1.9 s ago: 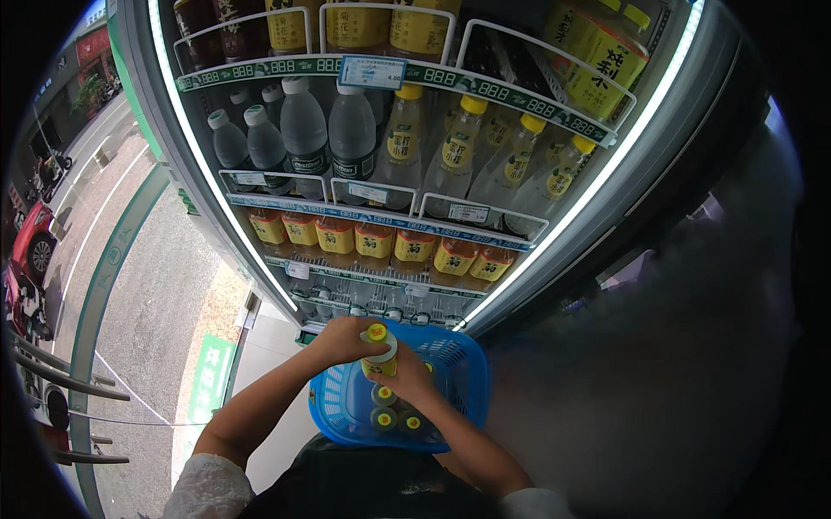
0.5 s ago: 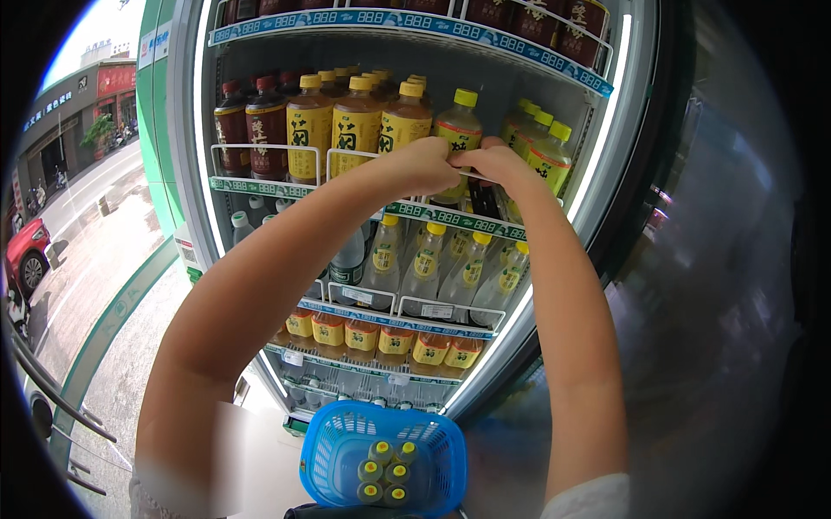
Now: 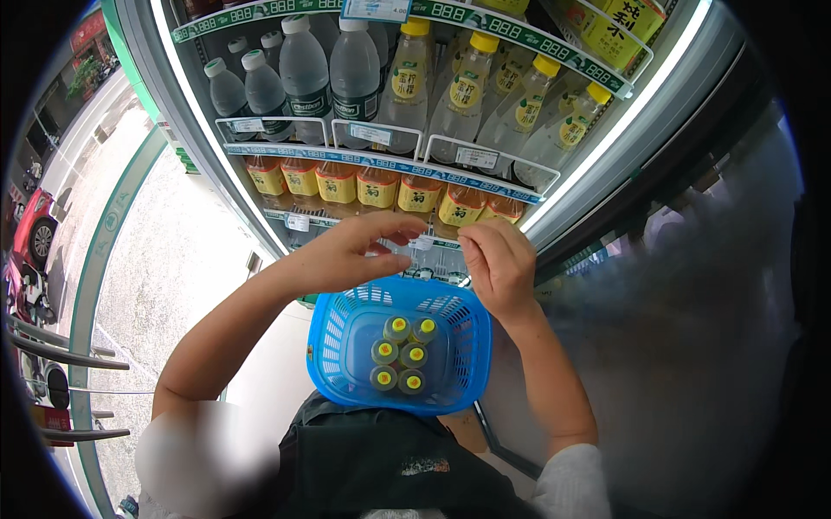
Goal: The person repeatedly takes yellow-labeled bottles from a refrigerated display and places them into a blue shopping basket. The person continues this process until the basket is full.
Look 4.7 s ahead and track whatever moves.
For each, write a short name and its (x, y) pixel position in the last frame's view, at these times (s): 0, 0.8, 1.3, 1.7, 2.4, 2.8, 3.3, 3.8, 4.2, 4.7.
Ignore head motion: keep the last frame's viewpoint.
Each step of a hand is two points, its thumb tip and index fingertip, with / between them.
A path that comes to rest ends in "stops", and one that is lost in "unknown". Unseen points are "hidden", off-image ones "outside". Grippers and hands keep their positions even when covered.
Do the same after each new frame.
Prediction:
yellow-labeled pear drink bottle: (384, 352) (377, 345) (384, 307) (549, 12) outside outside (558, 5) stops
yellow-labeled pear drink bottle: (383, 379) (383, 379) (383, 379) (383, 379) (383, 379) (383, 379) (383, 379) (385, 381) (385, 357) (394, 313)
left hand: (404, 261)/(418, 223) (383, 355)/(379, 331) (387, 293)/(380, 276) (576, 24)/outside outside outside (463, 217)/(481, 185) (380, 395)/(382, 369) (384, 376)/(384, 343) (397, 335)/(382, 290)
right hand: (458, 239)/(465, 234) (390, 366)/(392, 344) (381, 332)/(402, 283) (520, 72)/outside outside outside (483, 197)/(493, 184) (386, 388)/(385, 377) (385, 358)/(388, 344) (401, 315)/(407, 286)

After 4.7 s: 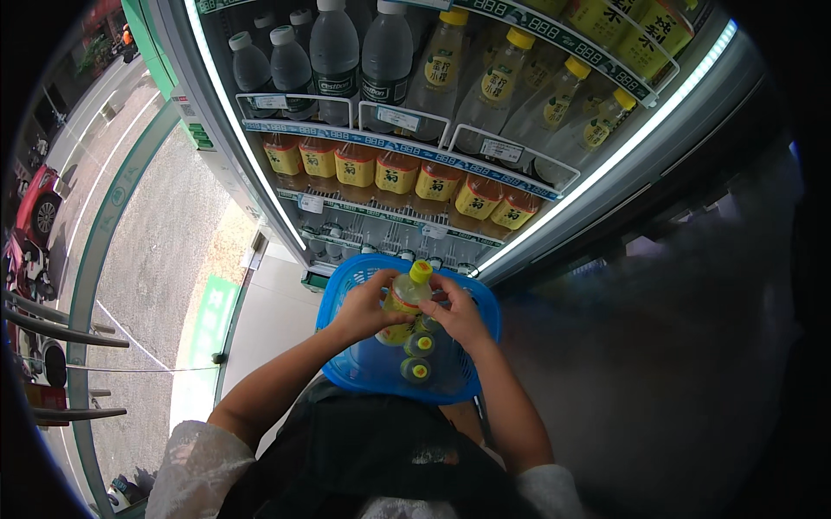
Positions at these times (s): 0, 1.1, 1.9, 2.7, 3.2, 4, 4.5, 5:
yellow-labeled pear drink bottle: (406, 301) outside outside outside stops
yellow-labeled pear drink bottle: (415, 371) (415, 371) (415, 371) (414, 368) (417, 357) (561, 192) hidden outside

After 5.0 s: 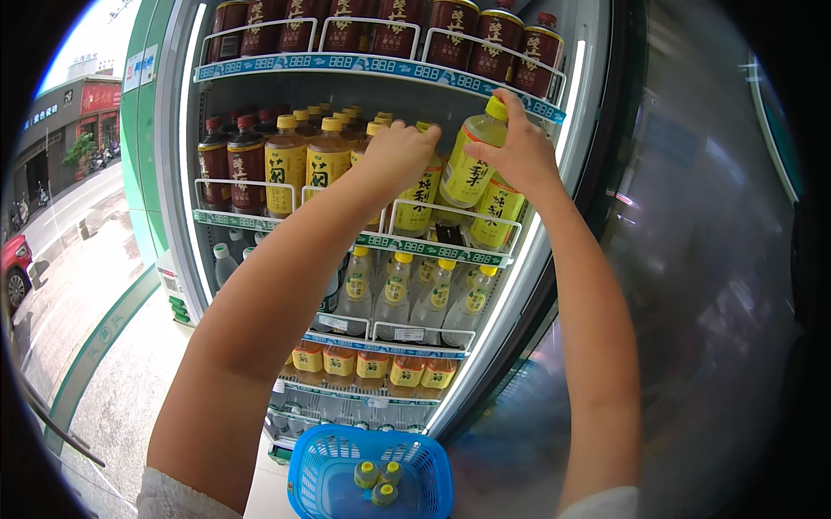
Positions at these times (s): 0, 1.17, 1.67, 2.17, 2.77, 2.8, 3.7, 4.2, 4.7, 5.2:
yellow-labeled pear drink bottle: (473, 156) (449, 214) stops
yellow-labeled pear drink bottle: (384, 493) (380, 494) (378, 484) (383, 422) (443, 181) (443, 175) (431, 142) (419, 174) (418, 185) (418, 185)
left hand: (415, 177)/(431, 131) (365, 498)/(371, 479) (376, 500)/(381, 469) (387, 443)/(382, 403) (402, 283)/(423, 230) (403, 278)/(423, 226) (419, 240)/(429, 185) (406, 248)/(419, 200) (391, 328)/(402, 293) (348, 489)/(351, 467)
right hand: (466, 149)/(496, 99) (379, 500)/(386, 483) (375, 472)/(383, 463) (388, 423)/(400, 397) (423, 199)/(455, 150) (423, 188)/(457, 138) (420, 140)/(454, 86) (406, 173)/(435, 122) (403, 313)/(414, 290) (367, 480)/(374, 460)

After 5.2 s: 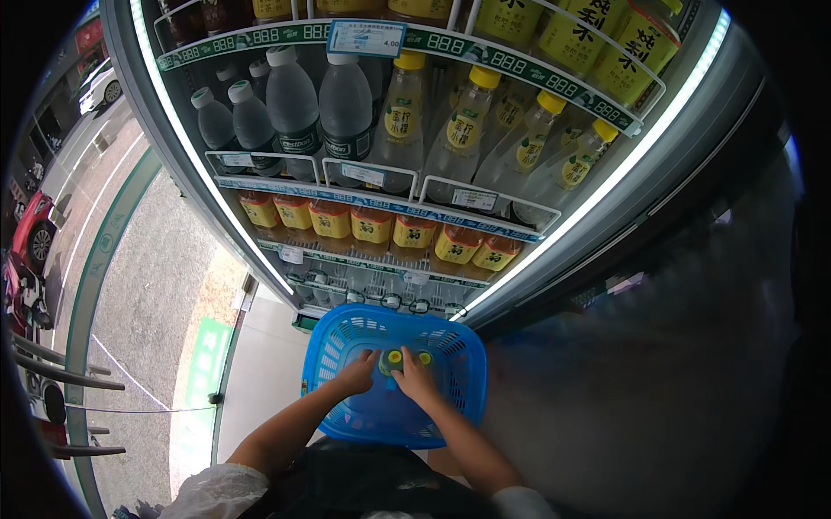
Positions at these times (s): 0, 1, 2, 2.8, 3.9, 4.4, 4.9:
yellow-labeled pear drink bottle: (391, 362) (428, 326) outside outside (575, 36) stops
left hand: (371, 379)/(377, 351) (422, 362)/(417, 317) (594, 102)/(635, 35) (544, 58)/(569, 24) (423, 356)/(439, 329) (379, 413)/(386, 393) (401, 388)/(402, 344)
right hand: (393, 369)/(403, 346) (462, 300)/(460, 291) unknown

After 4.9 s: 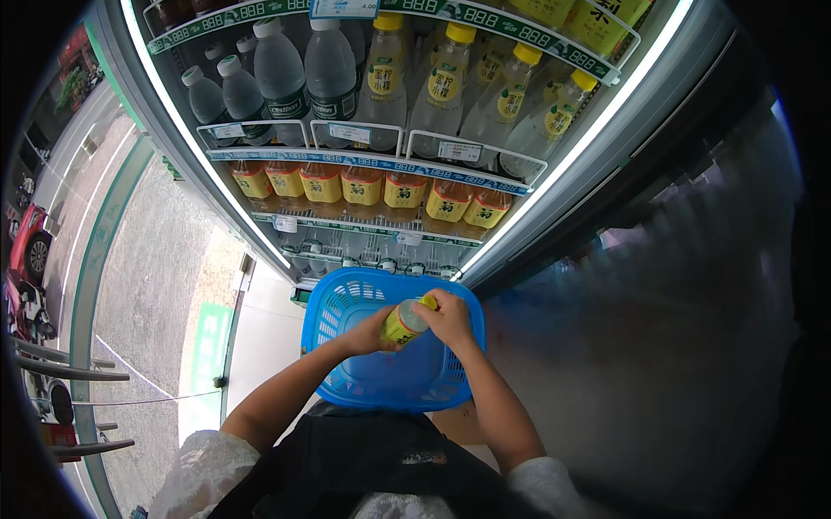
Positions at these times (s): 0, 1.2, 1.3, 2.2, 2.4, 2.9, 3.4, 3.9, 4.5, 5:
yellow-labeled pear drink bottle: (406, 322) outside outside outside outside outside outside stops
yellow-labeled pear drink bottle: (604, 22) (604, 22) (604, 22) (604, 22) (604, 22) (604, 22) (606, 9) outside (478, 304) (426, 344)
left hand: (399, 351)/(399, 307) (499, 35)/outside (499, 31)/outside (464, 3)/outside (467, 3)/outside (475, 4)/outside (465, 18)/outside (461, 28)/outside (465, 327)/(469, 260) (423, 362)/(423, 325)

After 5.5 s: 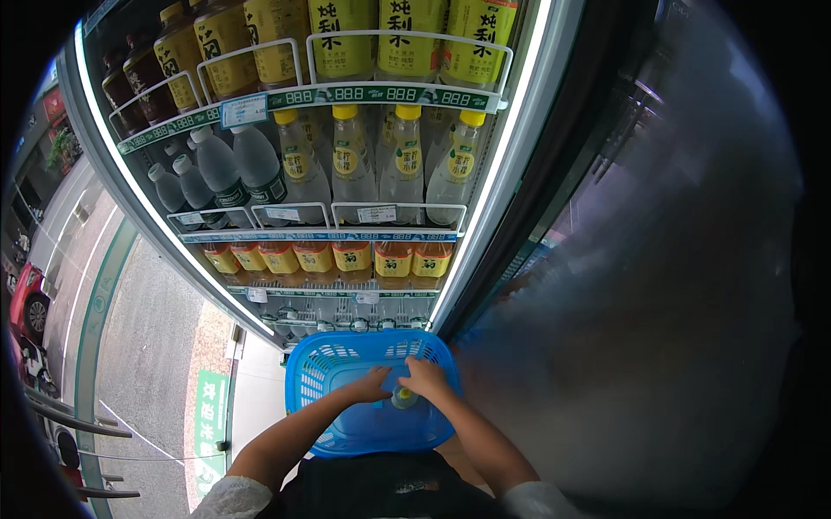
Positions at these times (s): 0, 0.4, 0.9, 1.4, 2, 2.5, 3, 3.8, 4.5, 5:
yellow-labeled pear drink bottle: (476, 42) (476, 42) (481, 40) (457, 57) (368, 365) (362, 383) (370, 413) stops
yellow-labeled pear drink bottle: hidden hidden (494, 41) (494, 41) (494, 41) (494, 41) (494, 41) (494, 41) (478, 33) (465, 5)
left hand: (391, 397)/(391, 364) (454, 161)/(473, 90) (475, 57)/outside (477, 100)/outside (374, 384)/(361, 344) (372, 390)/(366, 369) (378, 420)/(374, 400) (376, 414)/(377, 376) (483, 71)/outside (473, 31)/outside
right hand: (400, 377)/(409, 362) (487, 51)/(498, 26) outside (456, 26)/outside (363, 355)/(372, 344) (363, 384)/(363, 376) (370, 415)/(371, 404) (398, 399)/(411, 386) outside outside

